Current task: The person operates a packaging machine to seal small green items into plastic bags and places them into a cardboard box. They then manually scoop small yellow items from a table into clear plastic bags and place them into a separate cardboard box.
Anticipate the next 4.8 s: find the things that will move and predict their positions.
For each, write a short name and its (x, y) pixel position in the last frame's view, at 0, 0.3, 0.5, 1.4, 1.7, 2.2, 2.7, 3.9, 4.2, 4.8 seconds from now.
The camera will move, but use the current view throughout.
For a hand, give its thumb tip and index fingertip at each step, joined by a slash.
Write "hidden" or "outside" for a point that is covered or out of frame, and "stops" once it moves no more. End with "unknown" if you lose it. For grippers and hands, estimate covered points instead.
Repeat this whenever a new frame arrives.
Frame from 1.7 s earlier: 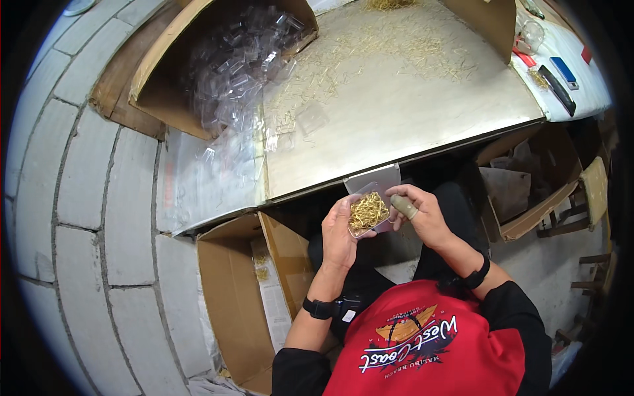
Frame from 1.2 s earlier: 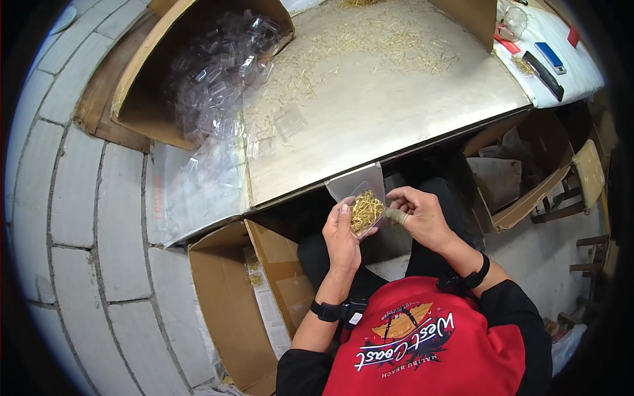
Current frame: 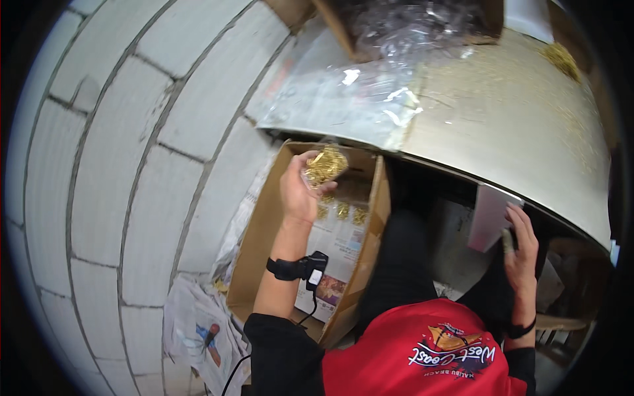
clear plastic tray of gold pins: (325, 165) (307, 210) (320, 238) (319, 228) hidden hidden hidden (322, 228) stops
clear plastic tray of gold pins: hidden hidden hidden hidden hidden hidden (404, 111) (464, 260) (468, 259) (450, 267)
left hand: (302, 158)/(320, 154) (293, 216)/(298, 213) (314, 242)/(314, 241) (321, 221)/(312, 207) (322, 222)/(317, 209) (359, 138)/(352, 132) (399, 112)/(396, 109) (460, 232)/(472, 244) (458, 234)/(470, 244) (448, 241)/(457, 250)
right hand: (509, 232)/(511, 210) (516, 239)/(513, 216) (499, 232)/(493, 214) (478, 234)/(472, 222) (479, 240)/(472, 221) (563, 107)/(574, 107) (523, 155)/(524, 134) (500, 230)/(500, 209) (491, 263)/(488, 241) (457, 275)/(464, 248)

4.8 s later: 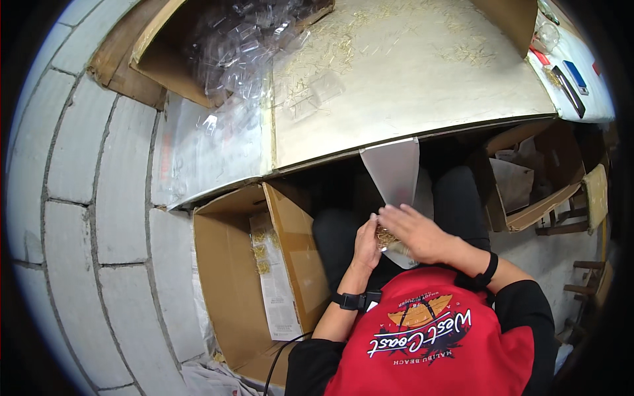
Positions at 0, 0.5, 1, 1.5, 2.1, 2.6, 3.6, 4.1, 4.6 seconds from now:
clear plastic tray of gold pins: (388, 238) (375, 233) (396, 226) (405, 220) (386, 232) (386, 222) (385, 212) (396, 203) (286, 196)
left hand: (373, 216)/(388, 217) (365, 222)/(374, 219) (385, 207)/(392, 210) (388, 197)/(401, 198) (375, 218)/(386, 218) (371, 206)/(383, 204) (365, 194)/(383, 194) (366, 184)/(388, 184) (252, 190)/(273, 183)
right hand: (396, 242)/(385, 216) (429, 132)/(429, 104) (415, 116)/(411, 98) (416, 199)/(400, 178) (421, 220)/(413, 207) (408, 209)/(405, 205) (402, 221)/(395, 186) (417, 181)/(413, 189) (404, 175)/(397, 177)

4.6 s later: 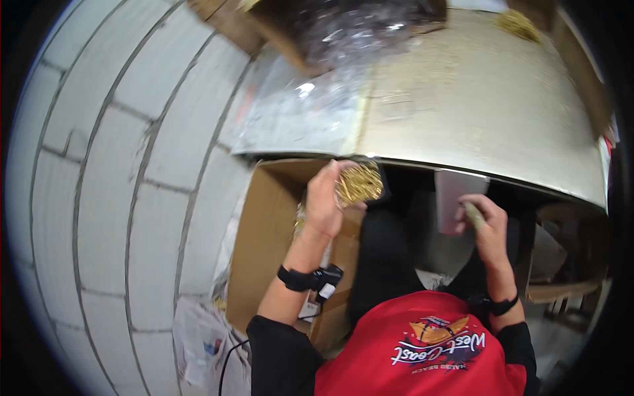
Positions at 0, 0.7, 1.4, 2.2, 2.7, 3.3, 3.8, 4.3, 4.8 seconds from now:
clear plastic tray of gold pins: (361, 184) (356, 248) hidden hidden hidden hidden hidden hidden hidden
clear plastic tray of gold pins: (423, 100) (423, 100) (423, 100) (427, 105) (423, 141) (438, 247) (443, 249) (442, 249) (439, 244)
left hand: (332, 168)/(353, 169) (346, 248)/(348, 245) (380, 133)/(374, 115) (430, 121)/(424, 91) (404, 125)/(422, 119) (432, 220)/(442, 226) stops
right hand: (467, 207)/(460, 205) (463, 223)/(461, 222) (531, 84)/(535, 79) (492, 119)/(493, 101) (468, 136)/(470, 118) (449, 148)/(452, 130) (459, 182)/(458, 163) (472, 214)/(464, 193) (459, 181)/(461, 159)

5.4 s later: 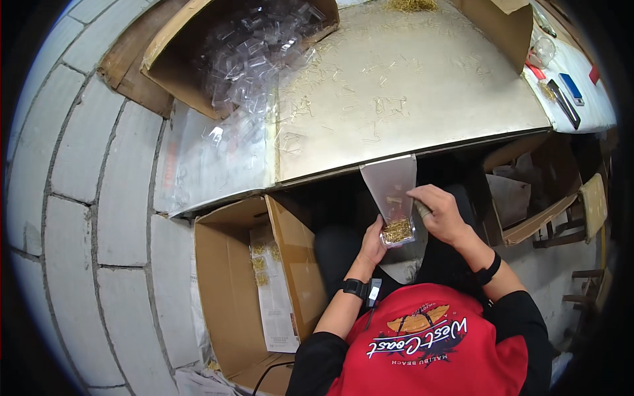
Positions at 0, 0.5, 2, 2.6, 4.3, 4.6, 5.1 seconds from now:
clear plastic tray of gold pins: (397, 232) (394, 246) (375, 205) (385, 197) (244, 213) (255, 233) (241, 240)
left hand: (380, 215)/(397, 214) (383, 225)/(397, 228) (357, 188)/(373, 182) (354, 186)/(372, 180) (228, 212)/(235, 198) (229, 226)/(250, 213) (220, 237)/(236, 227)
right hand: (423, 207)/(410, 193) (406, 246)/(392, 237) (386, 233)/(380, 197) (388, 231)/(371, 201) (328, 230)/(300, 214) (292, 251)/(255, 241) (310, 227)/(282, 212)

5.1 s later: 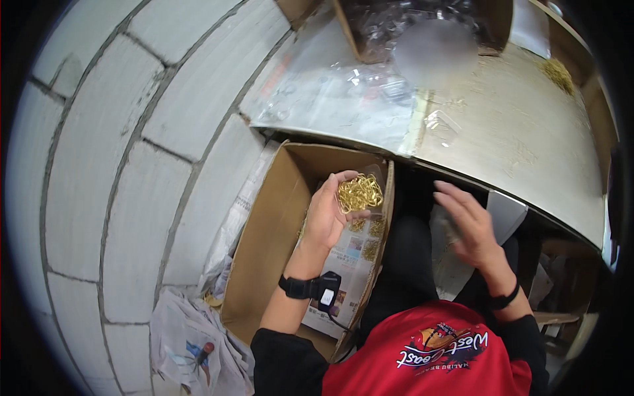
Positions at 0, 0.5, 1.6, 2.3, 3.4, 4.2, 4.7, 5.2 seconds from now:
clear plastic tray of gold pins: (360, 194) (353, 244) hidden hidden hidden hidden hidden hidden
clear plastic tray of gold pins: hidden hidden (420, 107) (451, 207) (465, 258) (456, 264) stops
left hand: (333, 177)/(355, 176) (342, 242)/(343, 239) (429, 123)/(418, 120) (447, 206)/(449, 189) (460, 236)/(468, 242) (454, 245)/(461, 249) stops
right hand: (446, 221)/(442, 195) (517, 227)/(512, 211) (460, 95)/(467, 83) (524, 163)/(529, 147) (493, 221)/(505, 194) (558, 143)/(565, 131) (518, 124)/(521, 112) (570, 169)/(573, 164)

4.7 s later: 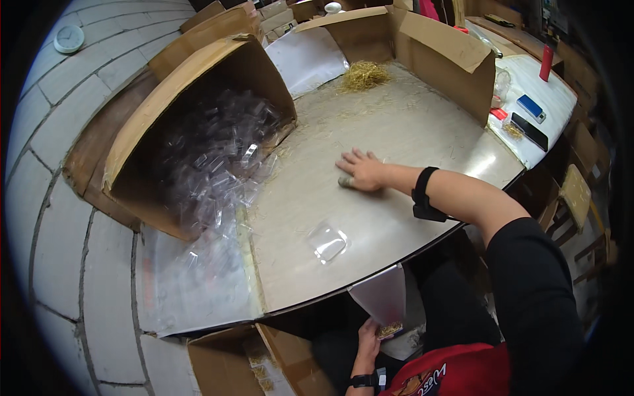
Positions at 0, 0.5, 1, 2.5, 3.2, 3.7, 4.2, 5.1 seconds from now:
clear plastic tray of gold pins: (389, 330) (389, 327) (399, 323) (385, 325) (380, 331) (390, 330) (392, 329) (382, 314)
left hand: (378, 319)/(383, 314) (376, 318)/(382, 314) (379, 310)/(390, 303) (366, 315)/(378, 307) (362, 320)/(371, 311) (365, 323)/(383, 315) (371, 322)/(384, 312) (353, 309)/(369, 300)
right hand: (344, 182)/(342, 162) (426, 156)/(427, 144) (384, 298)/(372, 280) (400, 320)/(392, 302) (397, 327)/(387, 315) (388, 308)/(385, 309) (398, 314)/(394, 308) (406, 301)/(400, 285)

